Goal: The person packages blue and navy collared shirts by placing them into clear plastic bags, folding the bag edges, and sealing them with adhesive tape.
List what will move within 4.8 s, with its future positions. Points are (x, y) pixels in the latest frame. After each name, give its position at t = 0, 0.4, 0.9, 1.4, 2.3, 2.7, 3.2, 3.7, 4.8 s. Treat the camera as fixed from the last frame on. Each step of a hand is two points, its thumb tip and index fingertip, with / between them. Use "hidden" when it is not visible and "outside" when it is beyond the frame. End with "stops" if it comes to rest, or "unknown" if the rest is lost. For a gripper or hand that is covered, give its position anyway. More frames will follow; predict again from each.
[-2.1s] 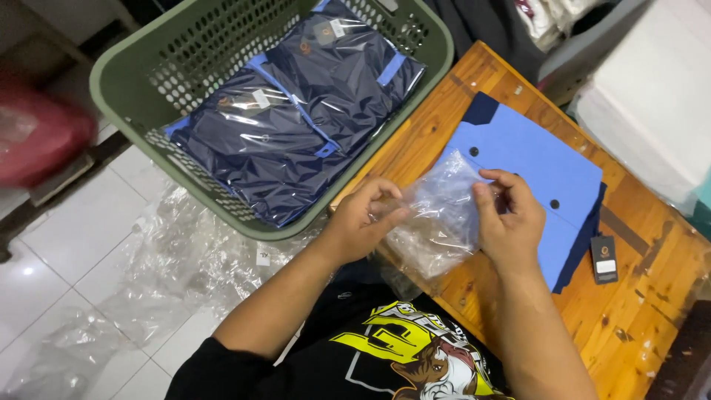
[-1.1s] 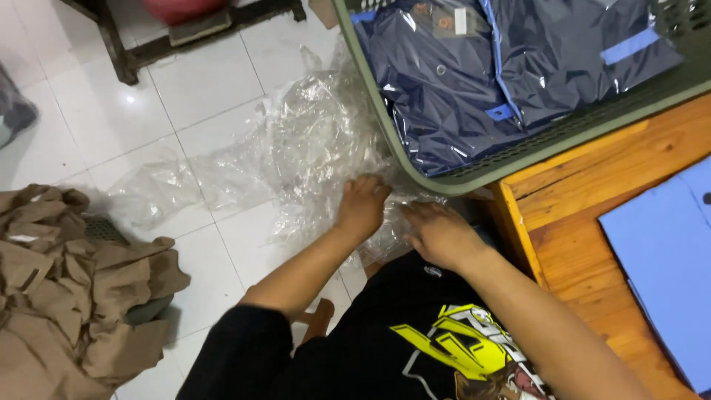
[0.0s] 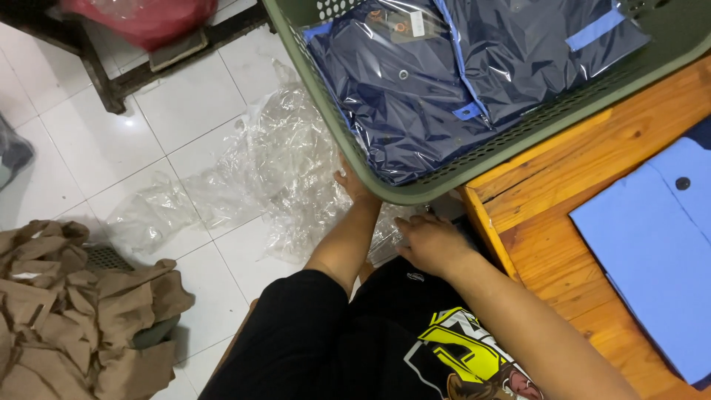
left hand: (377, 171)/(362, 150) (361, 157)/(354, 139) (284, 164)/(260, 161) (657, 270)/(675, 226) outside outside outside outside outside
right hand: (398, 249)/(395, 220) (394, 255)/(389, 222) (637, 276)/(696, 245) (650, 265)/(698, 234) outside outside outside outside outside

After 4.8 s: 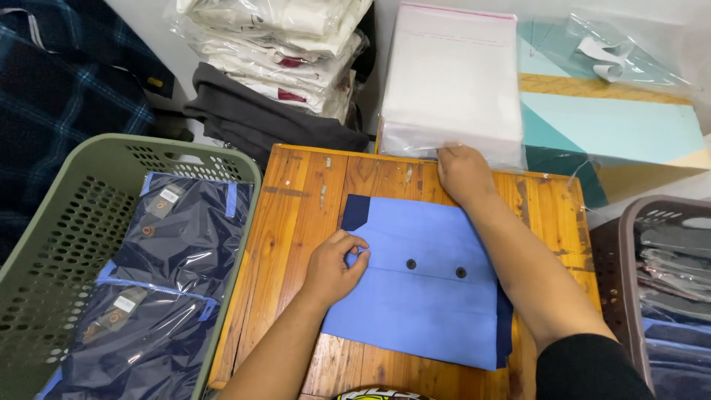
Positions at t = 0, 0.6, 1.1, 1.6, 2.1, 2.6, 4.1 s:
folded navy and blue shirt: (418, 280) (418, 280) (418, 280) (418, 280) (418, 280) (418, 280) (437, 267)
flat clear plastic bag: (451, 87) (449, 133) (448, 234) (418, 291) (415, 292) (415, 300) (455, 314)
left hand: (366, 255)/(367, 249) (367, 255)/(367, 250) (342, 233)/(347, 230) (354, 243)/(352, 232) (356, 257)/(370, 236) (359, 265)/(378, 245) (439, 318)/(460, 311)
right hand: (439, 157)/(441, 155) (423, 211)/(427, 207) (393, 334)/(401, 342) outside (446, 253)/(451, 228) (431, 250)/(435, 228) (445, 298)/(439, 284)

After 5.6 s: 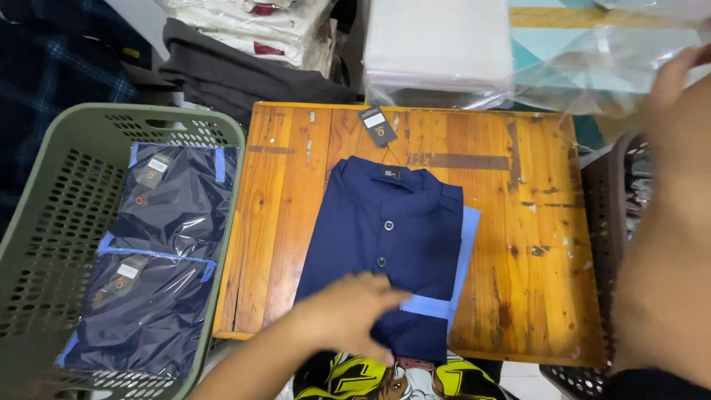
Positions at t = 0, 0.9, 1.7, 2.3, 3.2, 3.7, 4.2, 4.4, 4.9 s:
folded navy and blue shirt: (387, 253) (389, 254) (361, 245) (363, 243) (360, 243) (361, 242) (361, 243) stops
flat clear plastic bag: (589, 72) (521, 195) (514, 197) (508, 239) (507, 220) stops
left hand: (388, 365)/(412, 298) (358, 193)/(340, 165) (311, 205)/(303, 187) (308, 188)/(309, 176) (308, 178)/(308, 188) (307, 176)/(307, 187) (307, 177)/(306, 186) (309, 175)/(308, 186) (304, 171)/(308, 185)
right hand: (699, 91)/(704, 47) (523, 280)/(524, 259) (506, 273)/(508, 259) (531, 294)/(581, 275) (405, 197)/(415, 182) (408, 200)/(421, 202) (406, 203)/(419, 198) (412, 209)/(417, 211) (422, 218)/(435, 221)

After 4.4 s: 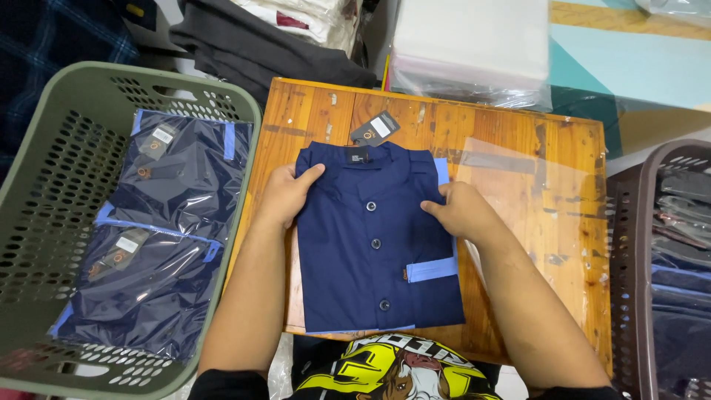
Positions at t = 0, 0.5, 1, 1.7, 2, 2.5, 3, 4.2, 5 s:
folded navy and blue shirt: (378, 238) (380, 238) (381, 237) (382, 240) (391, 236) (399, 237) stops
left hand: (329, 163)/(326, 174) (324, 158)/(327, 172) (316, 184)/(308, 194) (324, 263)/(311, 268) (322, 293)/(314, 301) (334, 294)/(323, 297) (320, 182)/(335, 171) (319, 149)/(322, 146) (396, 142)/(373, 124)
right hand: (429, 207)/(433, 209) (438, 216)/(451, 221) (436, 188)/(446, 181) (437, 174)/(440, 181) (452, 176)/(458, 194) (471, 175)/(471, 193) (462, 179)/(466, 182) (466, 188)/(480, 183) (473, 185)/(482, 167)

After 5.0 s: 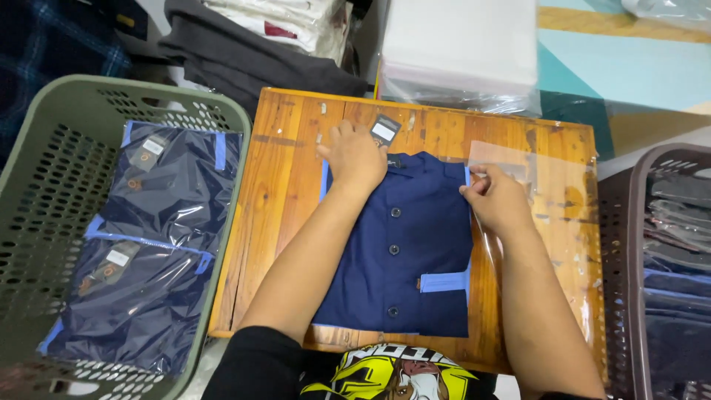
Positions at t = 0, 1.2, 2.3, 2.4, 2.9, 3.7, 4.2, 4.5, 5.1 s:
flat clear plastic bag: (535, 239) (547, 222) (423, 186) (413, 191) (391, 159) (401, 174) (385, 130) (387, 117) (397, 128)
left hand: (385, 151)/(361, 133) (402, 261)/(408, 228) (381, 202)/(371, 170) (368, 191)/(362, 165) (328, 171)/(337, 142) (325, 188)/(318, 185) (320, 160)/(304, 106) (331, 161)/(307, 116) (322, 161)/(322, 146)
right hand: (464, 192)/(471, 173) (491, 231)/(533, 195) (412, 147)/(409, 125) (421, 160)/(424, 139) (450, 188)/(472, 158) (441, 209)/(441, 160) (454, 168)/(477, 114) (448, 151)/(472, 116) (459, 175)/(469, 137)

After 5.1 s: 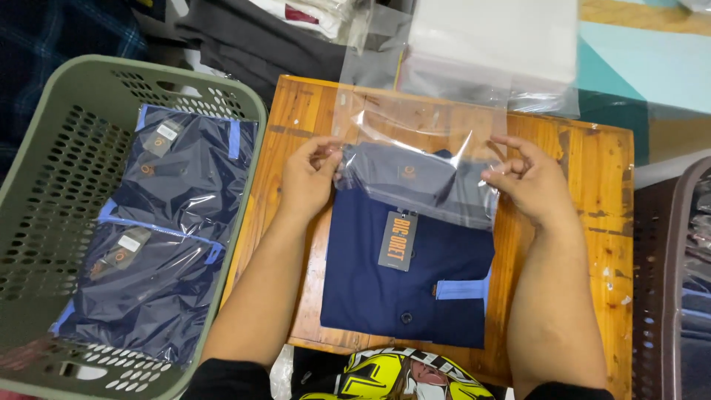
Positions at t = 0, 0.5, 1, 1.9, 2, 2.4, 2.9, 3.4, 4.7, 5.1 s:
folded navy and blue shirt: (409, 243) (408, 241) (407, 244) (408, 245) (408, 244) (409, 243) (409, 243) (412, 243) (377, 245) (379, 246)
flat clear plastic bag: (422, 124) (428, 111) (422, 117) (427, 118) (426, 116) (419, 114) (411, 113) (416, 117) (424, 105) (423, 109)
left hand: (340, 156)/(341, 140) (346, 164)/(340, 144) (356, 177)/(343, 143) (359, 172)/(347, 145) (360, 173)/(346, 145) (355, 184)/(334, 134) (353, 185)/(322, 135) (358, 204)/(328, 153) (381, 189)/(353, 129) (383, 186)/(350, 128)
right hand: (485, 178)/(498, 137) (517, 143)/(541, 114) (472, 268)/(497, 249) (490, 276)/(495, 262) (485, 262)/(497, 247) (411, 270)/(428, 223) (436, 210)/(467, 177) (464, 222)/(486, 204) (357, 235)/(384, 203) (340, 249)/(379, 201)

